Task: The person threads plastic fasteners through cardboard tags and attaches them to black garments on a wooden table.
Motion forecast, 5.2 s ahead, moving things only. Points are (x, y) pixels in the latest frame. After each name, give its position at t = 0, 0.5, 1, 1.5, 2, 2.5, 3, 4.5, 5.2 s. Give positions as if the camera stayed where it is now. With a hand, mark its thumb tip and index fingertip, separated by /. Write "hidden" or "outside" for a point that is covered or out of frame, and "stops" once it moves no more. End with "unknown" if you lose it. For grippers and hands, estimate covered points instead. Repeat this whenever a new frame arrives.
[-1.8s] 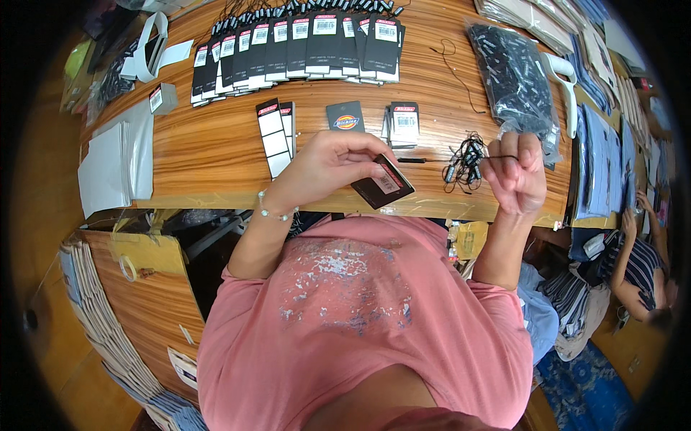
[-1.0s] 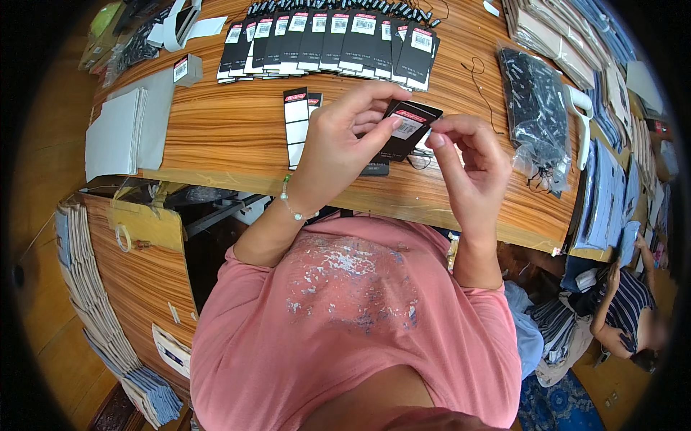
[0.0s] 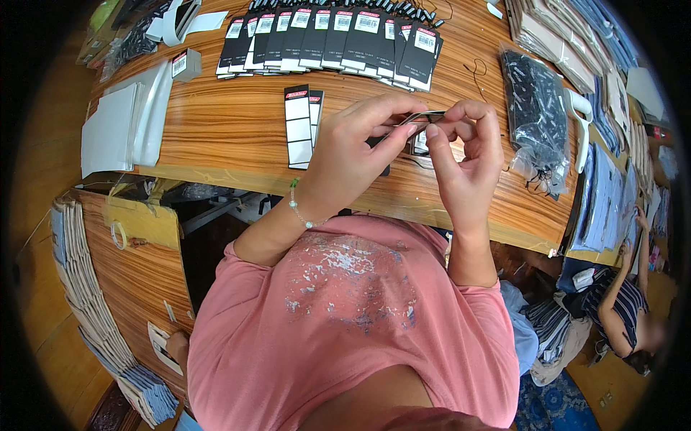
black hang tag with barcode card: (410, 122) (409, 125) (377, 78) (372, 94) (393, 134) (385, 149) (381, 162) stops
black cord with plastic fastener: (430, 128) (427, 125) (425, 124) (416, 129) (441, 111) (420, 118) (411, 121) (380, 124) (379, 129)
long white-paneled tag: (298, 126) (298, 126) (298, 126) (298, 126) (298, 126) (298, 126) (298, 126) (336, 127) (303, 124)
left hand: (408, 129)/(417, 108) (408, 131)/(419, 114) (396, 135)/(420, 128) (390, 142)/(409, 134) (377, 130)/(386, 115) (379, 146)/(382, 127) (375, 154)/(380, 131) (334, 104)/(327, 91) (303, 95)/(297, 82)
right hand: (434, 127)/(449, 114) (432, 123)/(449, 112) (434, 122)/(425, 111) (419, 113)/(416, 115) (502, 97)/(501, 80) (471, 101)/(486, 87) (445, 126)/(459, 102) (383, 108)/(382, 103) (378, 107)/(380, 103)

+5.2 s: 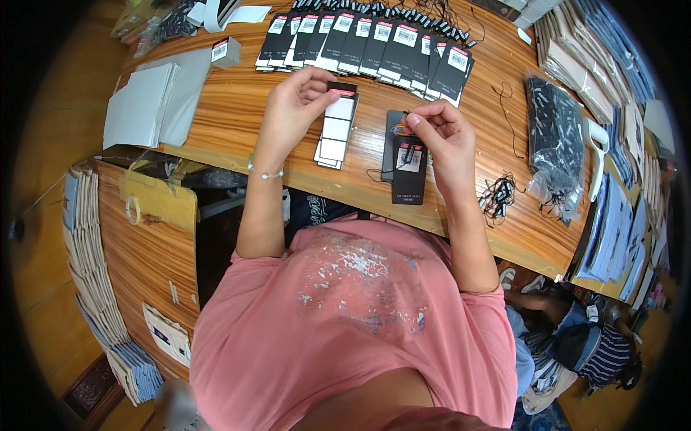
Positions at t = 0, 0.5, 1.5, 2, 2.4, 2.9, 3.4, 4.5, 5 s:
black hang tag with barcode card: (409, 171) (411, 178) (415, 175) (419, 177) (426, 163) (412, 136) (400, 148) (395, 127) (390, 126)
black cord with plastic fastener: (409, 138) (416, 143) (423, 145) (430, 147) (437, 136) (439, 136) (456, 126) (430, 135) (429, 126)
long white-paneled tag: (337, 125) (391, 134) (414, 125) (405, 83) (416, 109) (419, 128) (418, 132) (400, 121) (397, 122)
left hand: (339, 97)/(335, 84) (400, 126)/(395, 113) (417, 131)/(420, 119) (407, 131)/(421, 123) (411, 129)/(413, 116) (410, 145)/(396, 127) (408, 152)/(403, 126) (370, 116)/(380, 109) (384, 122)/(382, 98)
right hand: (411, 118)/(412, 114) (420, 127)/(425, 127) (433, 125)/(436, 106) (445, 120)/(443, 117) (464, 120)/(456, 114) (482, 133)/(473, 121) (529, 135)/(522, 116) (501, 137)/(505, 117) (484, 136)/(490, 110)

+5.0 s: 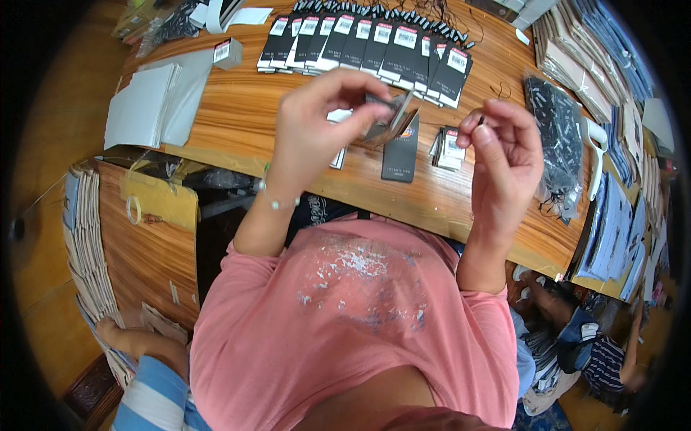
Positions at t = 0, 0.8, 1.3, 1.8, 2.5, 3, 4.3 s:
black hang tag with barcode card: (389, 122) (399, 136) (388, 120) (382, 113) (383, 115) (382, 131) (422, 149)
black cord with plastic fastener: (426, 121) (387, 104) (379, 99) (382, 98) (378, 93) (383, 103) (390, 117)
long white-paneled tag: (395, 117) (398, 130) (391, 126) (383, 122) (386, 125) (391, 141) (428, 153)
left hand: (382, 118)/(381, 94) (381, 107)/(383, 90) (377, 104)/(377, 84) (376, 102)/(377, 85) (381, 102)/(375, 80) (387, 108)/(377, 85) (385, 128)/(382, 98)
right hand: (481, 130)/(486, 105) (417, 134)/(410, 108) (421, 138)/(410, 115) (421, 137)/(405, 116) (424, 134)/(410, 118) (416, 139)/(410, 127) (463, 135)/(480, 111)

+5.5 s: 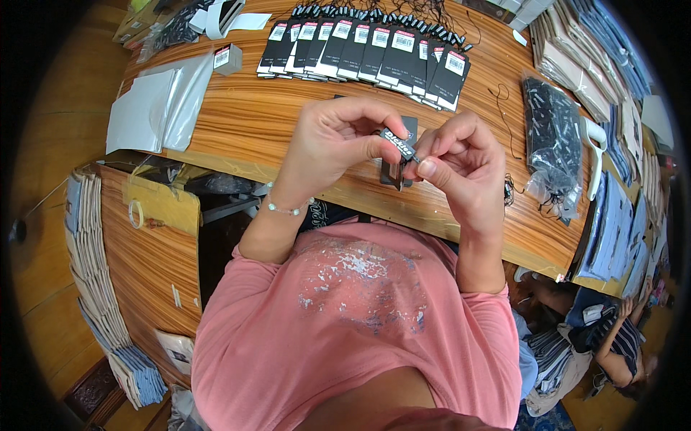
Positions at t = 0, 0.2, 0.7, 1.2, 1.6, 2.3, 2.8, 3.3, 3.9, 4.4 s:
black hang tag with barcode card: (397, 172) (396, 172) (396, 191) (403, 166) (407, 170) (407, 147) (415, 63) stops
black cord with plastic fastener: (398, 145) (400, 151) (409, 154) (405, 143) (404, 146) (465, 94) (467, 13) (442, 16) (428, 27) (435, 27)
left hand: (392, 140)/(399, 127) (397, 154)/(402, 139) (413, 169)/(412, 144) (402, 151)/(408, 128) (407, 155)/(404, 130) (414, 146)/(412, 101) (427, 47)/(431, 29) (415, 48)/(414, 30) (412, 55)/(407, 29) (399, 150)/(394, 113)
right hand: (420, 165)/(436, 152) (416, 168)/(427, 145) (421, 175)/(428, 147) (421, 152)/(425, 145) (421, 157)/(423, 135) (471, 100)/(449, 90) outside outside outside (456, 155)/(461, 131)

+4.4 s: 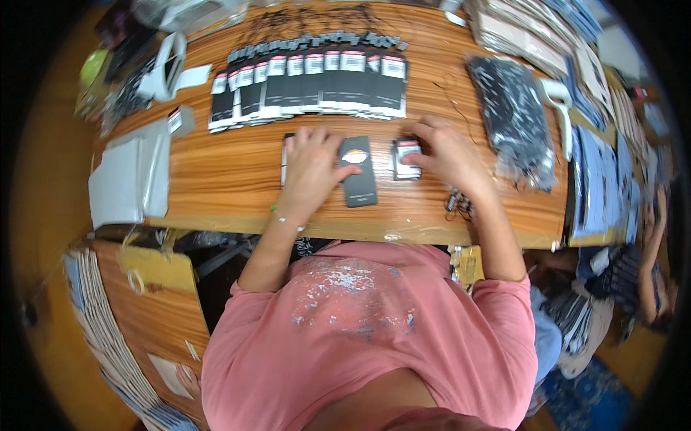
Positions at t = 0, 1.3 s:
dark Dickies logo tag: (357, 171) (383, 198)
small barcode tag: (408, 158) (375, 186)
left hand: (355, 171)/(342, 136) (361, 177)/(356, 156)
right hand: (412, 160)/(411, 134) (476, 204)/(484, 204)

